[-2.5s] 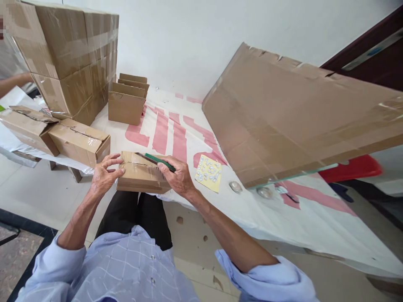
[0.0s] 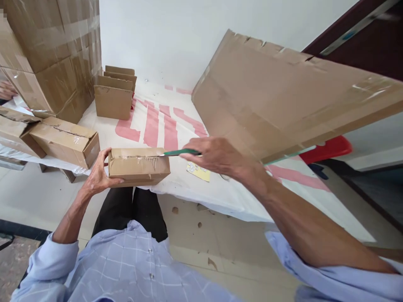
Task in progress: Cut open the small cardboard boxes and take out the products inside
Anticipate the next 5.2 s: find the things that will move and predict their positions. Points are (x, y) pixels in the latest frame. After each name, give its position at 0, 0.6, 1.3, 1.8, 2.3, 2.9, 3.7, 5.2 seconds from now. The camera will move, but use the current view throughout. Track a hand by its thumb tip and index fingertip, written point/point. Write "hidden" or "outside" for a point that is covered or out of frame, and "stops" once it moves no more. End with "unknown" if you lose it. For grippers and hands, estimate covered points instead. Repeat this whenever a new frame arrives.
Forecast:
small cardboard box: (139, 166) (141, 167) (141, 168) (139, 163) (139, 160) (138, 156) (141, 158) (143, 143)
green utility knife: (179, 153) (179, 175) stops
left hand: (124, 182)/(113, 150) (122, 182)/(117, 155) (121, 186)/(121, 153) (123, 180)/(118, 146) (123, 174)/(117, 143) (128, 146)/(125, 146) (129, 152)/(128, 155) (185, 163)/(179, 165)
right hand: (178, 152)/(183, 154) (175, 156)/(168, 153) (126, 160)/(126, 164) (140, 165)/(138, 170) (147, 156)/(148, 160) (142, 149)/(142, 154) (134, 146)/(133, 151) (175, 167)/(175, 160)

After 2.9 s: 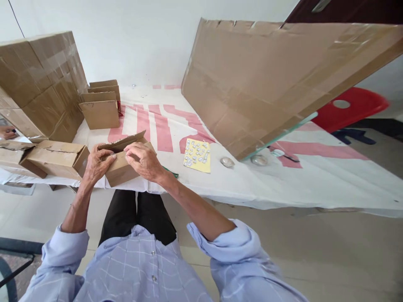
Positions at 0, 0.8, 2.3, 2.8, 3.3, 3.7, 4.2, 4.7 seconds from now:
small cardboard box: (125, 164) (130, 165) (128, 151) stops
crumpled ball of clear tape: (227, 162) (227, 162) (227, 162) (227, 162) (227, 162) (231, 155) (234, 179) (201, 181)
left hand: (115, 156)/(113, 156) (117, 161)/(116, 164) (162, 164)/(158, 167) (199, 168)/(197, 169) (234, 147)/(238, 147) (234, 159)/(238, 153) (252, 176)/(235, 175) (213, 192)/(202, 182)
right hand: (127, 156)/(127, 161) (122, 154)/(122, 159) (154, 169)/(156, 162) (198, 171)/(193, 174) (243, 192)/(236, 196) (270, 193)/(260, 198) (254, 193)/(251, 195) (216, 193)/(218, 198)

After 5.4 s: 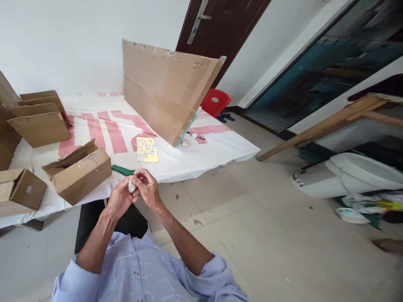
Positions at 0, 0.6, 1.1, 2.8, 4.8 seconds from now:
small cardboard box: (80, 172) (80, 172) (84, 177) stops
purple product pack: hidden hidden hidden (84, 182) (70, 131)
crumpled ball of clear tape: (133, 185) (162, 154) stops
left hand: (133, 178)/(134, 182) (137, 182)/(132, 168) (53, 176)/(64, 176) (63, 183)/(59, 168) (56, 129)/(63, 137)
right hand: (132, 176)/(134, 177) (157, 155)/(157, 155) (119, 152)/(117, 148) (92, 177)/(93, 179) (78, 122)/(75, 131)

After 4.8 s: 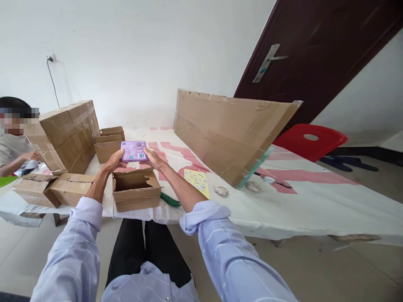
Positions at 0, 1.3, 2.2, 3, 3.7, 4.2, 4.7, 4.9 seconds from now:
small cardboard box: (136, 190) (136, 190) (137, 176) (115, 166) (117, 146) (115, 149) stops
green utility knife: (169, 200) (169, 200) (169, 200) (169, 200) (163, 192) (163, 195) stops
purple product pack: (133, 151) (132, 133) (121, 157) hidden hidden hidden hidden hidden
small cardboard box: (72, 189) (72, 189) (72, 189) (72, 189) (72, 189) (72, 189) (90, 192) (96, 190)
left hand: (126, 148)/(127, 154) (117, 124)/(126, 130) (120, 158)/(119, 155) (123, 177)/(117, 183) (123, 151)/(120, 155) (143, 166)/(139, 159) (78, 201)/(88, 176) (87, 197)/(95, 177)
right hand: (141, 145)/(136, 151) (140, 137)/(140, 122) (148, 168)/(147, 170) (145, 178)/(143, 174) (165, 197)/(161, 192) (164, 198)/(162, 194) (165, 201)/(163, 195) (166, 201)/(164, 198)

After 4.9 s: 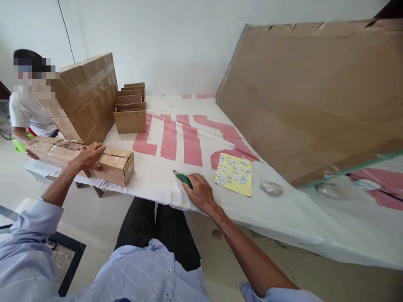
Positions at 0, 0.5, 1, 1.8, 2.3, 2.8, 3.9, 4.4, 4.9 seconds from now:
green utility knife: (183, 179) (190, 172) (167, 163) (138, 161) (193, 153) (195, 178) stops
small cardboard box: (108, 164) (132, 166) (145, 174) (146, 175) (148, 174) (148, 170) (149, 171) (142, 166) (141, 164)
crumpled ball of clear tape: (271, 188) (271, 188) (271, 188) (271, 188) (271, 188) (271, 188) (271, 188) (271, 188) (278, 175)
left hand: (99, 170)/(107, 150) (123, 168)/(118, 145) (132, 179)/(121, 163) (134, 179)/(128, 164) (134, 179)/(128, 161) (134, 179)/(129, 157) (135, 178)/(130, 160) (132, 171)/(129, 156) (131, 169)/(131, 152)
right hand: (185, 182)/(183, 180) (193, 175)/(188, 173) (169, 163)/(168, 168) (140, 161)/(144, 166) (192, 155)/(193, 157) (184, 162)/(183, 158) (147, 148)/(154, 153) (200, 143)/(199, 150) (284, 171)/(277, 175)

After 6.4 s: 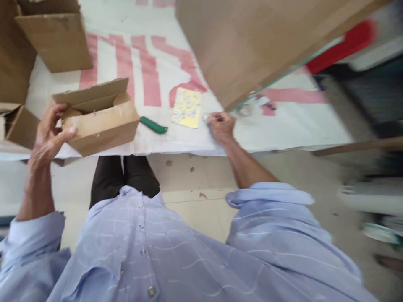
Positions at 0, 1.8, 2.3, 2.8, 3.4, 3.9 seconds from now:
small cardboard box: (100, 120) (96, 124) (100, 118) (100, 122) (90, 123) (93, 129)
left hand: (76, 137)/(65, 110) (70, 137)/(62, 113) (78, 140)/(67, 107) (78, 139)/(67, 110) (74, 151)/(64, 112) (78, 161)/(60, 110)
right hand: (205, 120)/(205, 117) (140, 134)/(134, 127) (160, 205)/(165, 208) (110, 198)/(116, 200) (103, 146)/(102, 141) unknown

